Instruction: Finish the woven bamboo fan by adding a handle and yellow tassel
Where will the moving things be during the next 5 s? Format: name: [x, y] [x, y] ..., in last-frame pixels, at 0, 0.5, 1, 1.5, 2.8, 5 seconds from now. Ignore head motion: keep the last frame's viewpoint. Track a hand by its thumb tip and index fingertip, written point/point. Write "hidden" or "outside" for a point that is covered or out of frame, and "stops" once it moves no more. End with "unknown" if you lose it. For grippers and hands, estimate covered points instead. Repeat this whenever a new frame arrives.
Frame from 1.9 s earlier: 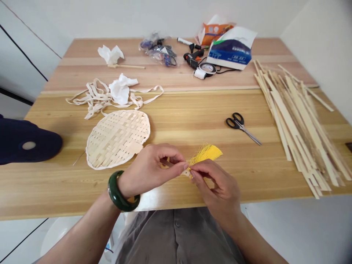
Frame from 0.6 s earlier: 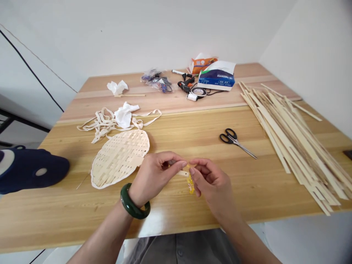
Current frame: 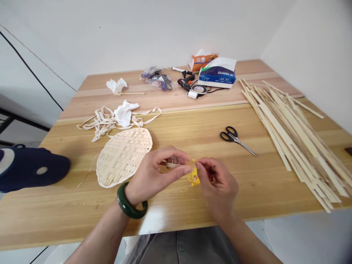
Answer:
woven bamboo fan with handle: [125, 156] [120, 153] [102, 141] [28, 104] hidden hidden
yellow tassel: [194, 177] [194, 176] [192, 166] [202, 149] [183, 146] [192, 150]
left hand: [191, 166]/[189, 163] [186, 161]/[189, 156] [183, 146]/[191, 142] [189, 88]/[196, 87] unknown
right hand: [198, 164]/[196, 166] [196, 163]/[196, 167] [194, 154]/[193, 160] [215, 108]/[212, 112] unknown

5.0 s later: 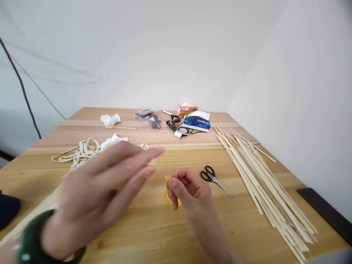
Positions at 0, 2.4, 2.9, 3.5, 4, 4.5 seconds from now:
woven bamboo fan with handle: [36, 213] hidden [92, 202] [75, 230] [63, 232] [54, 243]
yellow tassel: [169, 197] hidden [170, 200] [166, 214] stops
thin bamboo sliver: hidden hidden [210, 114] [186, 210] [180, 255] [158, 249]
right hand: [169, 178]/[169, 186] [223, 124]/[225, 125] [212, 114]/[208, 114] [185, 213]/[186, 215] [161, 223]/[163, 223] [148, 189]/[148, 192]

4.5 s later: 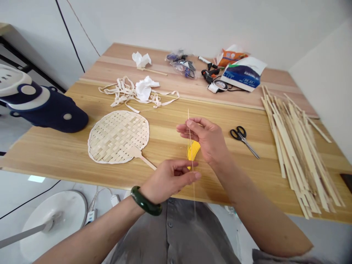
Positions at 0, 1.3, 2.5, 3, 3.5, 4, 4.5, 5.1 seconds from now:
thin bamboo sliver: [193, 163] [186, 170] [190, 192] [190, 204] [175, 184] [166, 171] [153, 155] [149, 144]
left hand: [200, 171]/[200, 170] [174, 141]/[175, 144] [169, 166]/[166, 170] [174, 163]/[171, 166] [169, 169]/[174, 170] [169, 160]/[175, 157] [146, 129]/[153, 132] [140, 124]/[150, 126]
right hand: [187, 121]/[187, 123] [213, 165]/[210, 154] [188, 173]/[188, 186] [183, 188]/[187, 205] [172, 179]/[176, 193] [162, 172]/[173, 187] [173, 162]/[162, 146] [179, 153]/[173, 148]

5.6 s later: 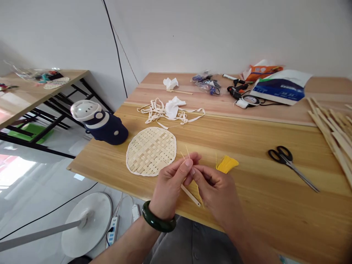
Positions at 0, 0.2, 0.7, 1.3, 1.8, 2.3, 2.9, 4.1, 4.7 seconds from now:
woven bamboo fan with handle: [152, 152] [152, 152] [152, 152] [152, 152] [152, 152] [152, 152] [153, 148] [162, 195] [174, 200]
yellow tassel: [226, 164] [226, 164] [226, 164] [226, 164] [226, 164] [226, 164] [224, 172] [239, 174] [230, 177]
thin bamboo sliver: [189, 158] [195, 167] [195, 180] [194, 182] [195, 183] [237, 176] [240, 195] [232, 107] [211, 117]
left hand: [191, 160]/[199, 158] [196, 164]/[203, 164] [195, 165]/[202, 167] [195, 167]/[203, 168] [194, 169]/[203, 171] [195, 200]/[205, 191] [201, 181]/[208, 182] [211, 69]/[221, 94] [219, 86]/[224, 112]
right hand: [190, 170]/[186, 180] [195, 171]/[189, 182] [194, 176]/[186, 184] [194, 175]/[188, 178] [193, 175]/[190, 183] [235, 174]/[231, 176] [233, 181]/[229, 188] [247, 117]/[230, 132] [217, 117]/[204, 134]

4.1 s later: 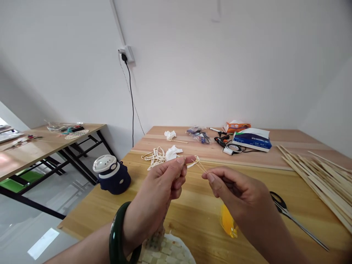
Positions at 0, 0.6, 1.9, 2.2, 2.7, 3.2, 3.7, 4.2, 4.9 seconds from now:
woven bamboo fan with handle: [164, 251] [173, 256] [176, 263] outside outside outside stops
yellow tassel: [228, 221] [220, 225] [223, 211] hidden hidden hidden hidden [212, 235] hidden
thin bamboo sliver: [203, 170] [193, 176] [192, 175] [200, 181] [202, 183] [201, 186] [201, 187] [205, 182] [203, 186]
left hand: [188, 157]/[197, 163] [193, 164]/[199, 173] [178, 170]/[196, 165] [182, 173]/[198, 184] [184, 177]/[187, 192] [184, 179]/[184, 195] [181, 180]/[182, 194] [182, 182]/[188, 189] [183, 182]/[184, 195]
right hand: [210, 177]/[205, 185] [195, 177]/[192, 186] [201, 179]/[195, 181] [199, 179]/[195, 185] [204, 180]/[199, 187] [201, 183]/[195, 189] [198, 181]/[194, 188] [203, 178]/[200, 189] [199, 182]/[196, 191]

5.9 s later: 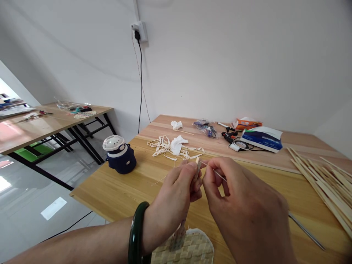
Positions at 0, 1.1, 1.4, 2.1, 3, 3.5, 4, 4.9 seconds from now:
woven bamboo fan with handle: [182, 248] [169, 254] [166, 260] [143, 232] [159, 201] [133, 212] [168, 199] [169, 204]
yellow tassel: hidden [223, 222] [230, 222] [238, 228] [235, 215] [229, 217] [232, 210] [233, 219]
thin bamboo sliver: [217, 173] [208, 171] [208, 170] [228, 152] [255, 146] [244, 157] [240, 193] [261, 192]
left hand: [201, 163]/[196, 183] [199, 163]/[204, 175] [208, 159]/[213, 179] [226, 178]/[224, 197] [244, 187]/[239, 202] [238, 175]/[234, 185] [234, 182]/[233, 193] [233, 203]/[230, 216]
right hand: [216, 166]/[210, 177] [208, 180]/[205, 194] [214, 175]/[210, 191] [226, 121]/[228, 140] [274, 113]/[270, 124] [269, 137]/[267, 143] [246, 187]/[244, 193] [298, 187]/[291, 185]

